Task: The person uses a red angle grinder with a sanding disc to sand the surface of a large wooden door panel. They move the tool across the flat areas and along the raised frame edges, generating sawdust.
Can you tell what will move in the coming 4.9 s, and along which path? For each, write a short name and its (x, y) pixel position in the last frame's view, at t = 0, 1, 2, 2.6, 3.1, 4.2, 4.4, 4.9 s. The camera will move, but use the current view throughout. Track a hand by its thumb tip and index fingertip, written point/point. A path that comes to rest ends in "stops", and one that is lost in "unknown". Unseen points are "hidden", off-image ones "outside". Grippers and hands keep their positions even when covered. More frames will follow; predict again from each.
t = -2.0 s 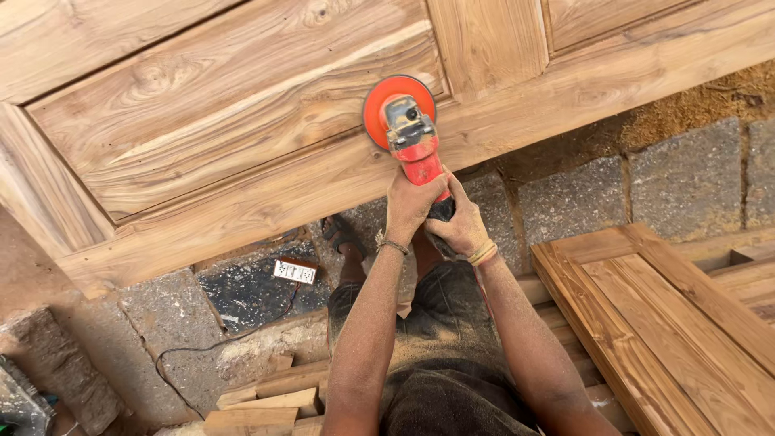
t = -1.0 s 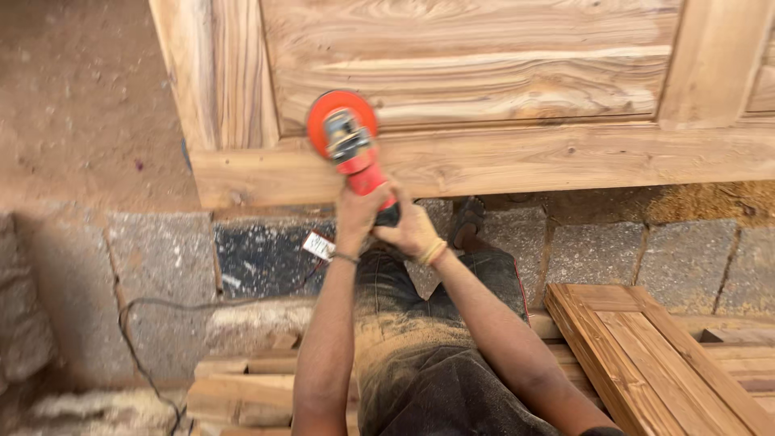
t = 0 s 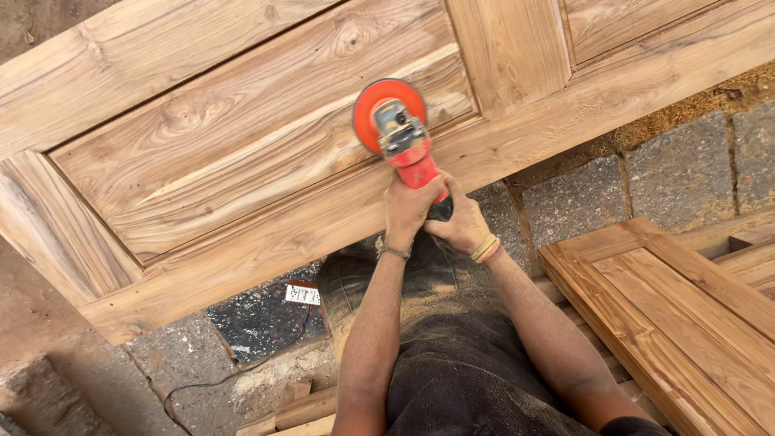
red angle grinder with orange sanding disc: (407, 148) (451, 165) (488, 126) (486, 185) (478, 171) (269, 242) (208, 266) (261, 247)
left hand: (440, 179)/(422, 170) (484, 190)/(453, 177) (519, 155)/(482, 147) (513, 216)/(480, 207) (510, 202)/(481, 189) (303, 265)/(290, 256) (248, 276)/(243, 269) (307, 261)/(302, 254)
right hand: (423, 223)/(440, 172) (457, 233)/(475, 189) (489, 200)/(508, 163) (485, 255)/(500, 224) (481, 241)/(500, 204) (306, 305)/(315, 259) (258, 320)/(265, 272) (311, 307)/(318, 261)

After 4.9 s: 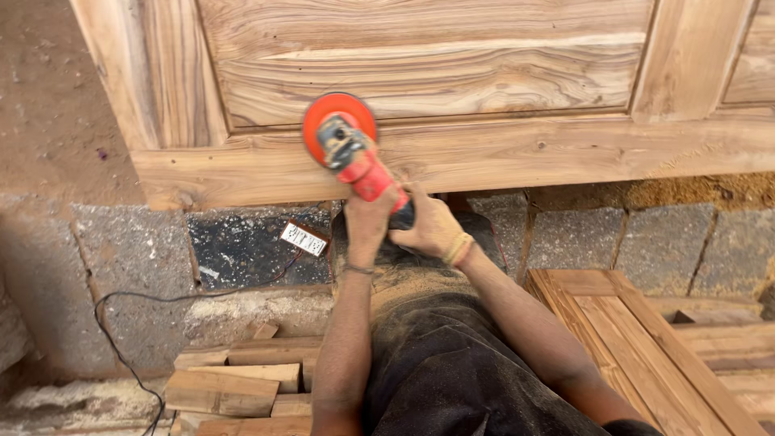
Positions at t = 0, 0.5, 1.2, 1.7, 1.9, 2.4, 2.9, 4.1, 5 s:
red angle grinder with orange sanding disc: (351, 162) (392, 156) (336, 155) (452, 157) (484, 151) (541, 119) (277, 100) (645, 126) (757, 178)
left hand: (395, 189)/(385, 182) (424, 191)/(405, 179) (378, 179)/(365, 173) (484, 189)/(467, 183) (514, 184)/(497, 174) (552, 162)/(519, 143) (320, 126)/(312, 127) (657, 178)/(630, 133) (759, 231)/(723, 186)
right hand: (391, 234)/(403, 191) (407, 236)/(424, 199) (375, 225)/(386, 179) (463, 229)/(479, 195) (490, 223)/(507, 189) (509, 189)/(533, 162) (320, 175)/(330, 131) (580, 189)/(624, 158) (666, 242)/(727, 206)

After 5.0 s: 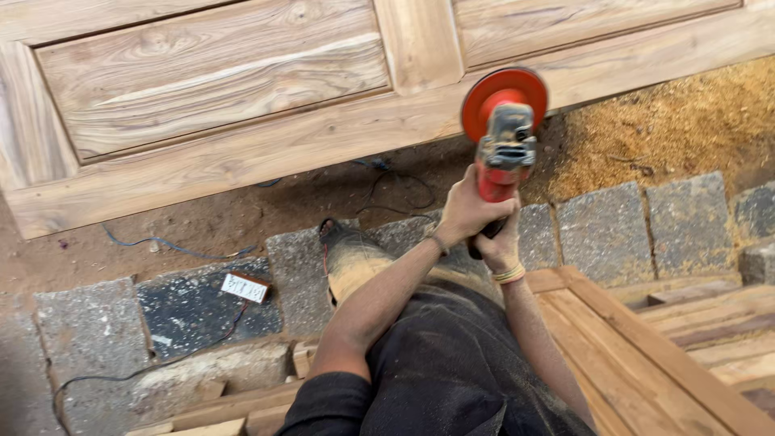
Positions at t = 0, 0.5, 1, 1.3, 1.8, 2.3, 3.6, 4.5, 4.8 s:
red angle grinder with orange sanding disc: (504, 160) (435, 151) (364, 92) (325, 71) (395, 69) (527, 34) (382, 74) (478, 52) (387, 68)
left hand: (515, 203)/(487, 174) (470, 177)/(446, 159) (400, 112)/(377, 111) (362, 92)/(354, 91) (435, 81)/(420, 79) (566, 52)/(540, 55) (416, 86)/(395, 89) (510, 70)/(478, 74) (422, 79)/(403, 82)
right hand: (468, 233)/(502, 189) (455, 221)/(466, 165) (395, 166)/(400, 107) (364, 141)/(365, 87) (440, 124)/(435, 72) (552, 101)/(559, 50) (411, 132)/(414, 86) (489, 109)/(497, 79) (425, 118)/(422, 78)

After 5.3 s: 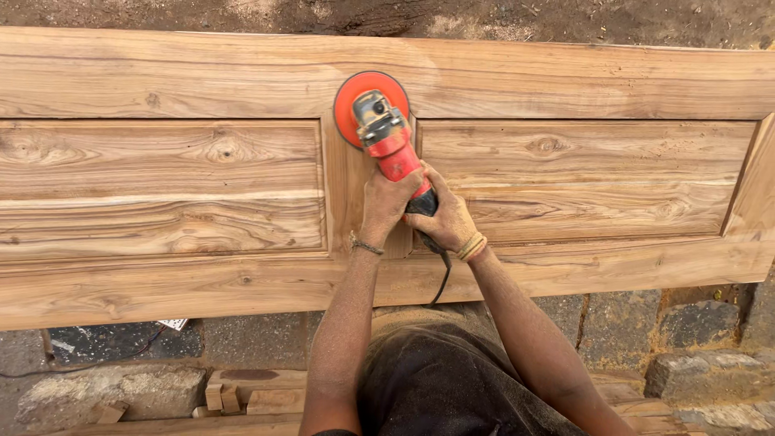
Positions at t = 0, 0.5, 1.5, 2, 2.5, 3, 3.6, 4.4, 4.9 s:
red angle grinder with orange sanding disc: (386, 137) (496, 139) (686, 180) (640, 166) (411, 125) (247, 136) (519, 117) (691, 135) (722, 141)
left hand: (422, 169)/(405, 157) (525, 178)/(495, 161) (694, 221)/(654, 206) (652, 210)/(627, 195) (442, 167)/(419, 156) (295, 157)/(288, 152) (556, 152)/(532, 146) (712, 177)/(675, 170) (725, 184)/(676, 169)
right hand: (403, 218)/(422, 162) (492, 217)/(519, 175) (659, 234)/(671, 213) (617, 232)/(628, 207) (415, 208)/(431, 168) (295, 212)/(301, 149) (533, 198)/(551, 147) (672, 205)/(682, 179) (701, 197)/(713, 176)

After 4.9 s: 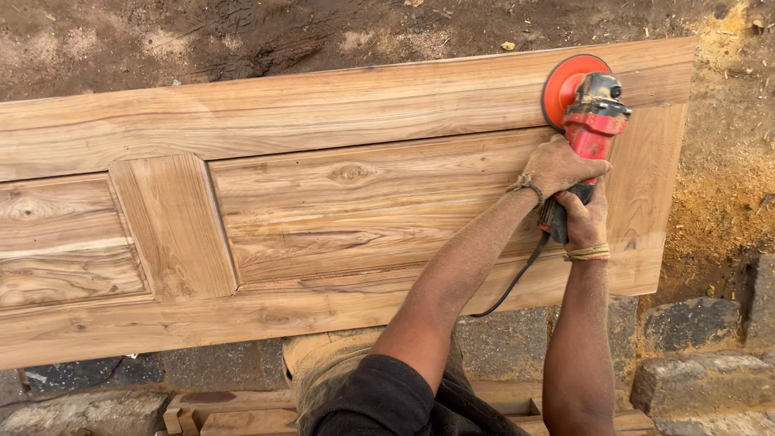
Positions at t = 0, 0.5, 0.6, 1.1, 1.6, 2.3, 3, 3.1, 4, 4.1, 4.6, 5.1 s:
red angle grinder with orange sanding disc: (595, 120) (365, 94) (321, 95) (157, 100) (45, 145) (66, 138) (163, 118) (193, 118) (377, 116) (409, 115) (585, 119) (464, 109)
left hand: (607, 170)/(567, 154) (388, 142)/(375, 130) (346, 143)/(331, 125) (187, 140)/(193, 129) (94, 164)/(109, 164) (114, 163)/(133, 168) (191, 146)/(192, 134) (223, 151)/(223, 145) (413, 155)/(394, 149) (444, 155)/(426, 154) (603, 168)/(568, 154) (485, 158)/(461, 140)
right hand: (561, 190)/(580, 164) (352, 182)/(368, 151) (308, 177)/(327, 147) (171, 187)/(197, 149) (97, 215)/(109, 160) (108, 212)/(119, 160) (199, 198)/(218, 144) (220, 198)/(246, 146) (392, 201)/(414, 155) (420, 203)/(442, 158) (555, 195)/(571, 168) (445, 188)/(463, 160)

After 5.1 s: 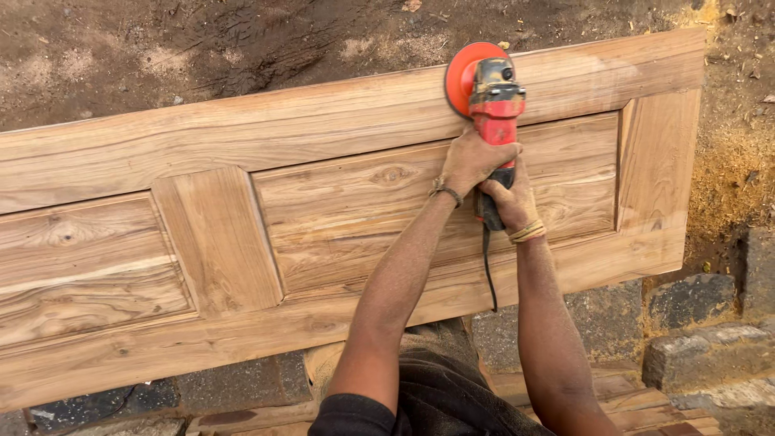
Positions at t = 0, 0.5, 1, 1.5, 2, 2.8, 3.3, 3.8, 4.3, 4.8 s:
red angle grinder with orange sanding disc: (496, 104) (325, 104) (94, 153) (268, 114) (562, 104) (553, 146) (211, 119) (2, 120) (236, 107) (471, 137)
left hand: (520, 150)/(490, 135) (358, 148)/(342, 140) (149, 173)/(154, 174) (314, 147)/(306, 148) (595, 145)/(552, 133) (568, 190)/(543, 173) (256, 152)/(246, 147) (67, 135)/(75, 134) (286, 137)/(279, 138) (503, 170)/(478, 163)
right hand: (482, 180)/(496, 153) (327, 186)/(345, 151) (153, 227)/(165, 171) (307, 199)/(321, 144) (565, 185)/(584, 147) (531, 214)/(541, 188) (252, 200)/(271, 150) (95, 197)/(113, 136) (279, 190)/(298, 142) (483, 212)/(498, 166)

